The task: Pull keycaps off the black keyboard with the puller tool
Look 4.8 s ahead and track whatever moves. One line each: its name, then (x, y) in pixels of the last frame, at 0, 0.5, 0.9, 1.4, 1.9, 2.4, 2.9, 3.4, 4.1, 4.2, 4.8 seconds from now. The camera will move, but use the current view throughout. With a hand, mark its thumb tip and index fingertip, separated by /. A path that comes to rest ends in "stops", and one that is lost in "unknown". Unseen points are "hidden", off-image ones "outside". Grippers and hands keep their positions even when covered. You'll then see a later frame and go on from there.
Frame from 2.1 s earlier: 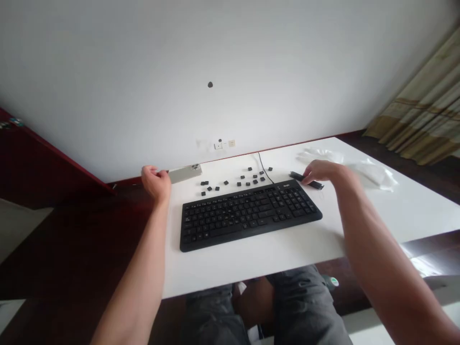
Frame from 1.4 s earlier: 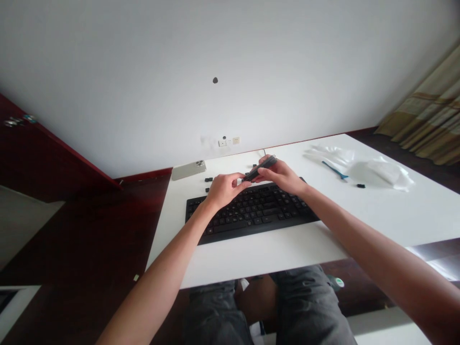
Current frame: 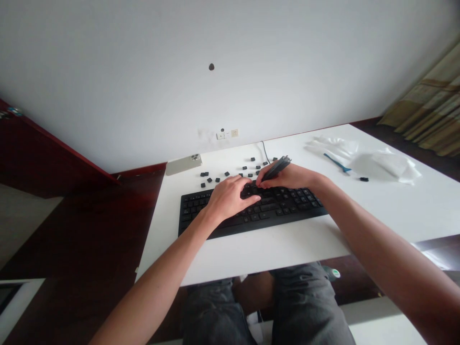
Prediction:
dark keycap puller tool: (275, 169) (274, 179) (276, 182) (272, 187) (265, 201) (266, 199) (315, 127) (298, 156) stops
small black keycap: hidden hidden hidden hidden hidden hidden (245, 181) (246, 186) (245, 183) (244, 184) (280, 160)
left hand: (258, 197)/(252, 185) (260, 193)/(260, 186) (259, 193)/(256, 172) (257, 189)/(257, 191) (250, 191)/(254, 195) (252, 190)/(256, 194) (254, 184)/(255, 181) (249, 191)/(248, 185) (248, 188)/(247, 184) (249, 187)/(247, 184) (236, 172)/(234, 174)
right hand: (261, 186)/(258, 186) (259, 192)/(254, 193) (262, 193)/(257, 195) (252, 193)/(257, 193) (243, 188)/(252, 196) (246, 186)/(259, 195) (300, 135)/(296, 139) (295, 159)/(297, 154) (246, 189)/(242, 182) (247, 189)/(243, 184) (284, 162)/(281, 162)

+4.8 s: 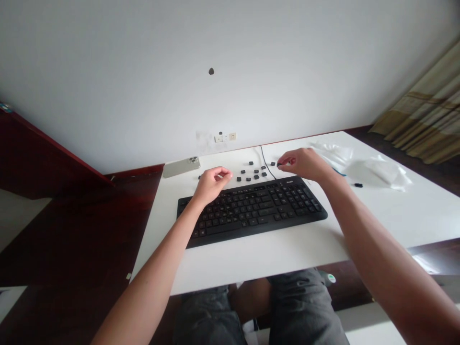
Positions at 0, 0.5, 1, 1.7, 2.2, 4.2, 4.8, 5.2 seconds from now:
small black keycap: (257, 176) (257, 176) (256, 177) (244, 193) (245, 198) hidden hidden hidden
left hand: (234, 175)/(232, 178) (178, 161)/(178, 162) (197, 161)/(197, 165) (209, 167)/(209, 171) (210, 167)/(209, 172) (211, 167)/(210, 169) (191, 160)/(193, 163) (177, 160)/(185, 168)
right hand: (282, 167)/(279, 166) (280, 169)/(279, 168) (260, 176)/(254, 175) (250, 197)/(246, 196) (251, 196)/(247, 203) outside outside (320, 170)/(316, 168)

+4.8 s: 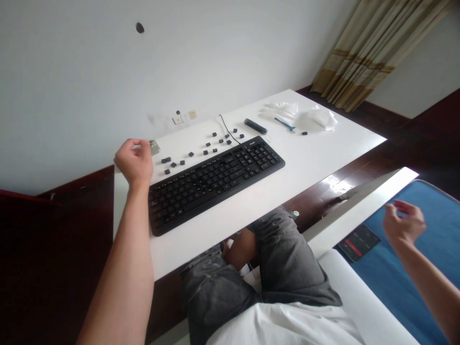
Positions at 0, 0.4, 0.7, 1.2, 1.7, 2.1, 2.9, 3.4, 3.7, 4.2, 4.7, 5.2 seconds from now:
dark keycap puller tool: (255, 126) (255, 126) (255, 126) (255, 126) (255, 126) (255, 126) (255, 126) (255, 126) (253, 127) (247, 107) (219, 134) (223, 145)
small black keycap: (229, 142) (229, 142) (229, 142) (228, 142) (221, 158) (222, 164) (221, 164) hidden hidden hidden hidden hidden
left hand: (144, 143)/(148, 146) (124, 147)/(139, 155) (126, 146)/(140, 155) (128, 146)/(141, 154) (131, 147)/(144, 155) (131, 147)/(144, 155) (132, 147)/(144, 155) (133, 147)/(144, 155) (137, 144)/(147, 155) (184, 150)/(183, 165) (206, 158)/(199, 150) (204, 159)/(198, 164)
right hand: (386, 204)/(391, 204) (273, 122)/(269, 122) (229, 134)/(229, 135) (230, 141)/(227, 142) (223, 157)/(220, 157) (221, 163)/(221, 166) (223, 162)/(227, 171) (224, 146)/(219, 151) (246, 123)/(249, 121) (248, 116)/(248, 113) (210, 142)/(212, 136) (209, 156)/(204, 152)

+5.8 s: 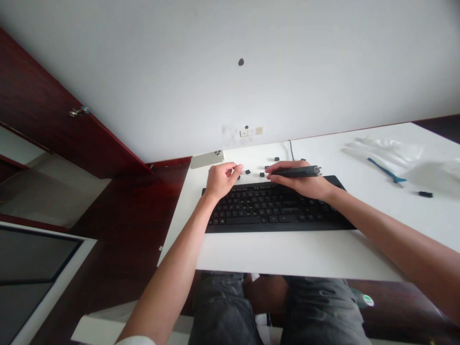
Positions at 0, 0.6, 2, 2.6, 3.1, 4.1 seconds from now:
dark keycap puller tool: (295, 172) (323, 152) (327, 151) (329, 151) (335, 148) (334, 149)
left hand: (244, 166)/(240, 178) (244, 172)/(238, 183) (206, 162)/(211, 175) (222, 168)/(221, 172) (246, 174)/(249, 171) (231, 171)/(233, 171)
right hand: (271, 177)/(267, 176) (303, 150)/(300, 149) (307, 149)/(305, 150) stops

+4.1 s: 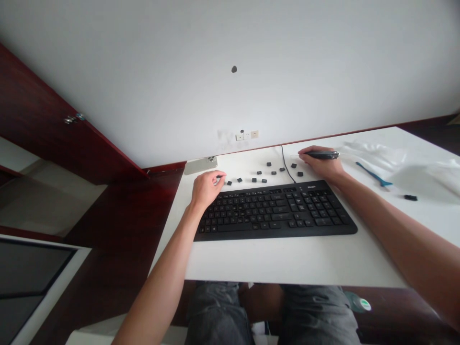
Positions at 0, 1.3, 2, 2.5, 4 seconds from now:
dark keycap puller tool: (323, 154) (321, 156) (320, 156) (320, 156) (266, 186)
left hand: (224, 178)/(225, 178) (231, 179)/(236, 175) (251, 180)/(259, 180) (244, 176)/(241, 178) (241, 199)/(240, 195)
right hand: (300, 157)/(299, 155) (299, 158)/(298, 157) (299, 157)/(298, 157) (299, 157)/(297, 156) (250, 198)/(248, 201)

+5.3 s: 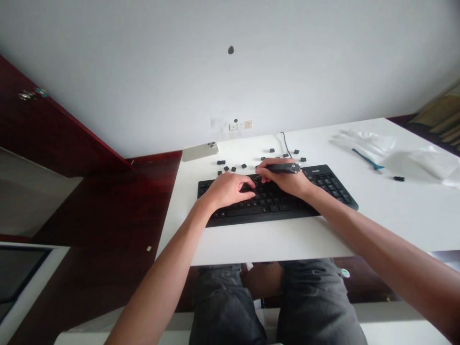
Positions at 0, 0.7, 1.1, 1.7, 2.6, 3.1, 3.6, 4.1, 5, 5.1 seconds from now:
dark keycap puller tool: (282, 168) (282, 172) (261, 172) (278, 169) (289, 181) (279, 178) (275, 196) (273, 210) (297, 197) (295, 197)
left hand: (253, 194)/(253, 190) (244, 185)/(249, 181) (236, 184)/(249, 175) (246, 187)/(250, 187) (263, 210)/(254, 188) (259, 204)/(252, 190) (255, 191)/(255, 191) (257, 191)/(260, 193) (252, 182)/(252, 179) (251, 181)/(250, 178)
right hand: (257, 170)/(260, 176) (259, 184)/(257, 184) (251, 190)/(254, 185) (255, 179)/(258, 181) (261, 177)/(263, 183) (257, 182)/(259, 187) (251, 191)/(260, 194) (257, 189)/(260, 196) (278, 172)/(280, 186) (277, 172)/(275, 182)

